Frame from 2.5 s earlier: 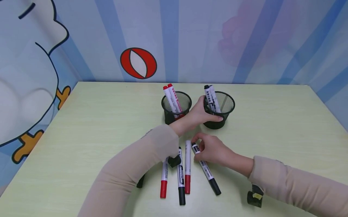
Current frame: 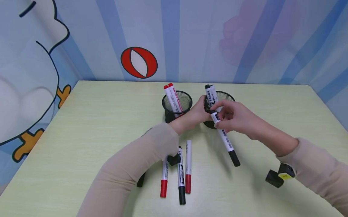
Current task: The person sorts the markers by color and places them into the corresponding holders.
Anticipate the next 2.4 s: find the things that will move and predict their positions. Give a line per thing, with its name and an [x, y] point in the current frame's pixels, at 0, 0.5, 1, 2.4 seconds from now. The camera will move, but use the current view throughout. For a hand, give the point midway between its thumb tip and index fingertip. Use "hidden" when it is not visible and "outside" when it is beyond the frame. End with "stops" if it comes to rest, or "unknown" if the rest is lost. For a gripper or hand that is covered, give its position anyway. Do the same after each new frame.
white marker with black cap: [226, 139] [228, 128] [231, 115] [231, 82]
right hand: [211, 117] [215, 107] [219, 95] [223, 66]

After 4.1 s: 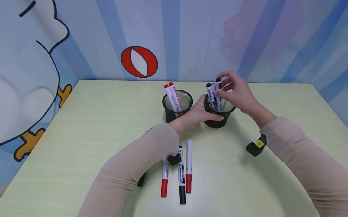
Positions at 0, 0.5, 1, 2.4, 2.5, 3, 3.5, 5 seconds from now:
left hand: [212, 105] [213, 105] [214, 105] [209, 106] [209, 106] [207, 111] [206, 114] [157, 98]
right hand: [213, 87] [211, 91] [211, 91] [217, 90] [217, 90] [219, 92] [219, 98] [204, 130]

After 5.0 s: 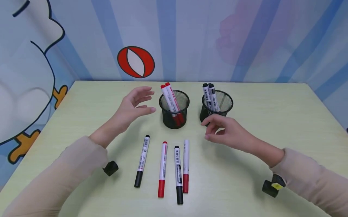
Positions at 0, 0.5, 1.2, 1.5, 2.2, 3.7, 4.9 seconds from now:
white marker with red cap: [186, 166] [186, 166] [186, 166] [186, 166] [185, 167] [194, 166] [198, 157]
left hand: [154, 98] [157, 98] [160, 100] [162, 100] [167, 104] [171, 105] [171, 105]
right hand: [201, 130] [194, 135] [188, 137] [187, 138] [182, 141] [181, 145] [186, 133]

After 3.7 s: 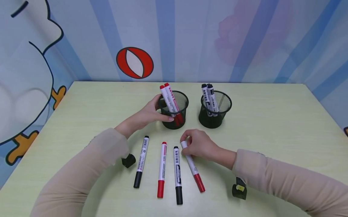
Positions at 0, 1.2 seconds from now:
white marker with red cap: [193, 166] [197, 157]
right hand: [181, 145] [185, 133]

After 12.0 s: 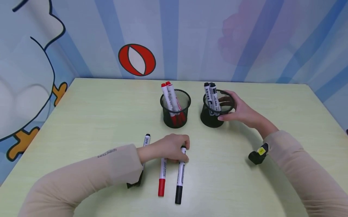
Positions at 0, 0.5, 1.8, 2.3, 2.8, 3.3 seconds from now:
white marker with black cap: [181, 175] [179, 172] [195, 141] [198, 133] [200, 127] [202, 121]
left hand: [186, 152] [188, 149] [197, 117] [199, 110] [200, 103] [202, 98]

